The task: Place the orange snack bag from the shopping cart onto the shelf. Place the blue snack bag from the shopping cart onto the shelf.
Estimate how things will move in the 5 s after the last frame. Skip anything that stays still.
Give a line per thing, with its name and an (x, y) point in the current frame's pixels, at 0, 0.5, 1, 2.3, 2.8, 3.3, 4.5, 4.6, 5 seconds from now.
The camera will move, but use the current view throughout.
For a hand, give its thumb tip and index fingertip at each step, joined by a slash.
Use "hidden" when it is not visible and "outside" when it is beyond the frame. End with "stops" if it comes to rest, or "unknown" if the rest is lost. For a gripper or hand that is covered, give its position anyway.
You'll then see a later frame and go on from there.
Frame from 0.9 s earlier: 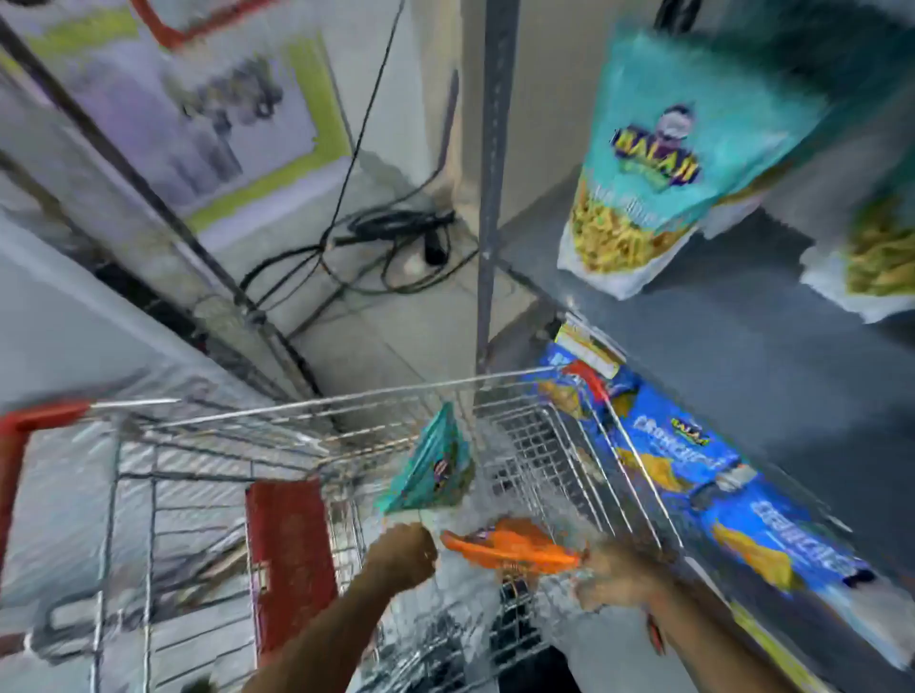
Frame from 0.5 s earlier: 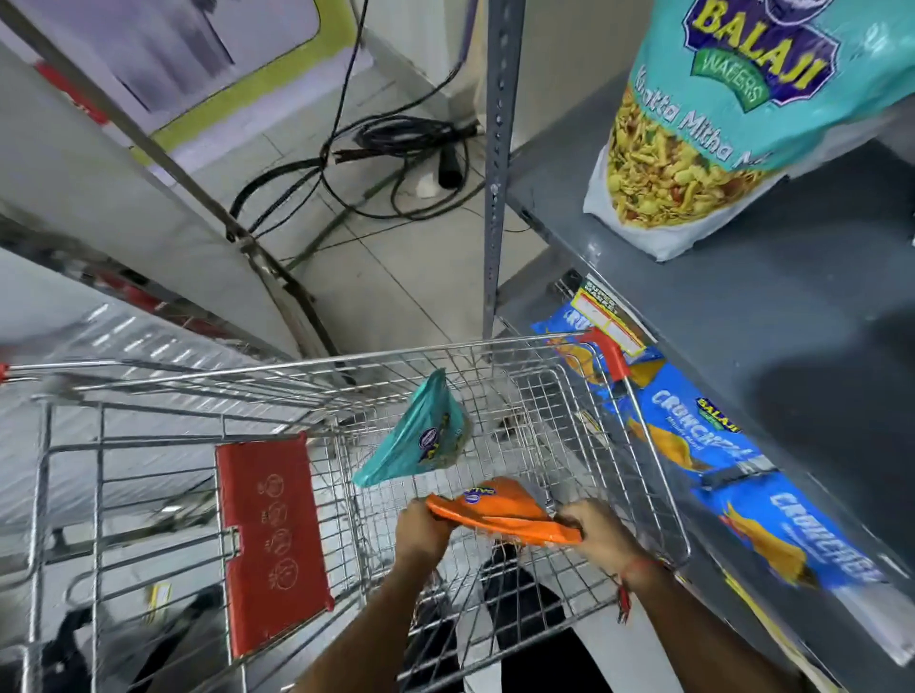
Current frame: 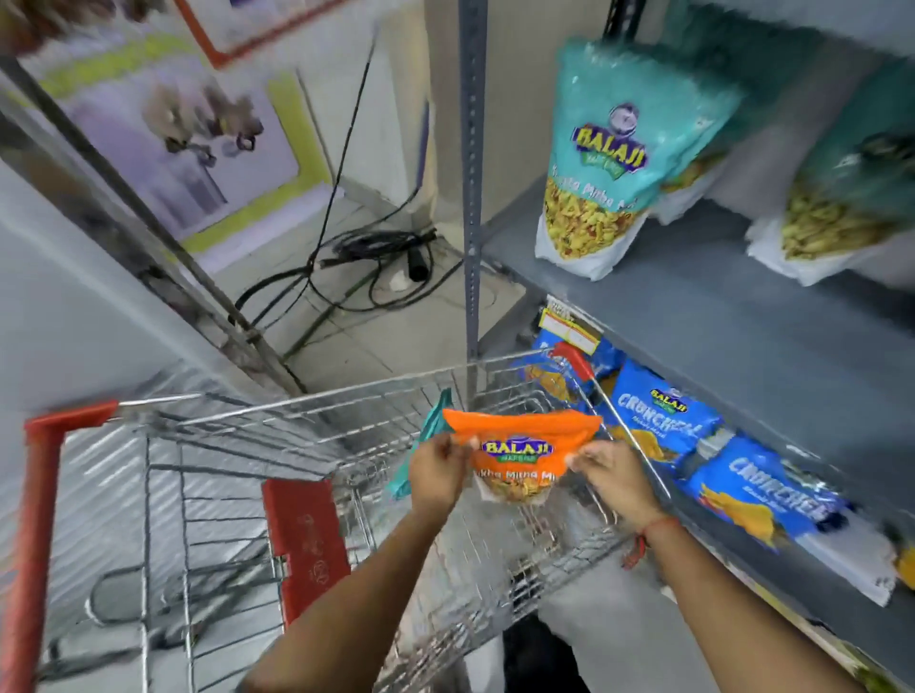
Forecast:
orange Balaji Tikha Mitha Mix bag: (518, 454) (745, 251) outside outside outside stops
teal Balaji Khatta Mitha Mix bag: (425, 440) (425, 440) (425, 440) (425, 440) (425, 440) (425, 440) (556, 378) (607, 353) (886, 297)
left hand: (475, 434)/(471, 460) (683, 111)/(651, 141) outside outside (594, 267)/(586, 255) (407, 518)/(393, 511) (491, 341)/(486, 367) (533, 284)/(521, 313) (783, 119)/(737, 179)
right hand: (569, 464)/(580, 477) outside outside outside (760, 304)/(769, 286) (492, 427)/(483, 416) (618, 376)/(631, 402) (689, 356)/(696, 381) outside

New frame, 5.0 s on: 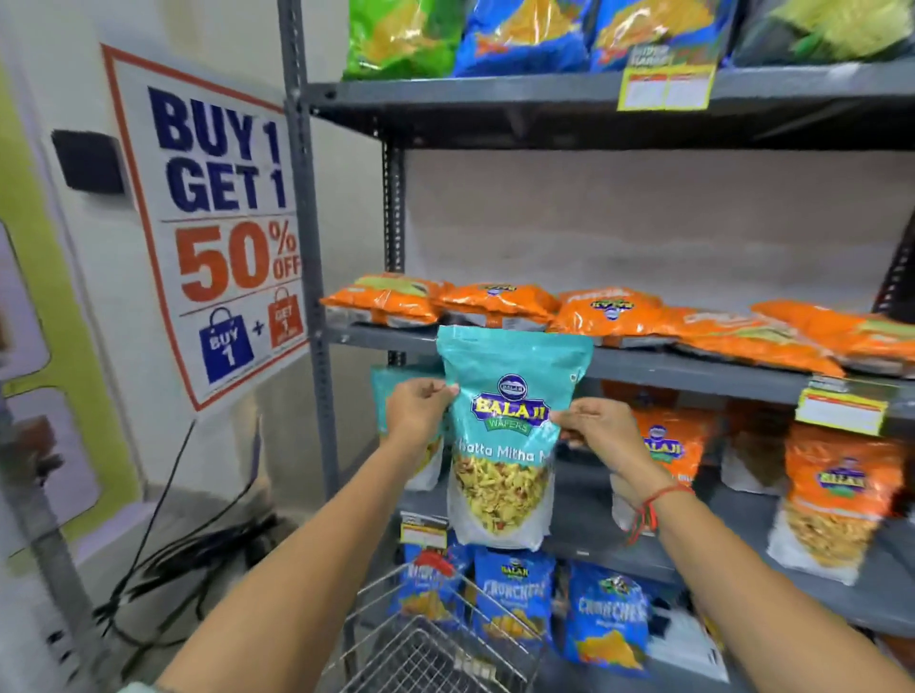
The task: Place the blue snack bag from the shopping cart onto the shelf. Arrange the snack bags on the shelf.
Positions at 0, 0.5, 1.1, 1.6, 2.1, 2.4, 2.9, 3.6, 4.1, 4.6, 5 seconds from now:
teal Balaji Khatta Mitha Mix bag: (506, 433) (518, 451) (531, 442) stops
left hand: (456, 390)/(449, 409) (478, 418)/(477, 426) (499, 418)/(498, 422) (528, 490)/(505, 473) (517, 492)/(505, 472) (544, 479)/(531, 467) (633, 518)/(608, 495) (661, 526)/(639, 507) (775, 542)/(756, 526) (818, 559)/(792, 542) (772, 561)/(734, 535)
right hand: (549, 415)/(555, 424) (554, 436)/(557, 440) (559, 436)/(561, 438) (542, 516)/(546, 486) (526, 506)/(541, 479) (556, 517)/(587, 490) (679, 532)/(708, 514) (689, 534)/(702, 511) (836, 561)/(866, 548) (840, 567)/(855, 542) (844, 567)/(873, 563)

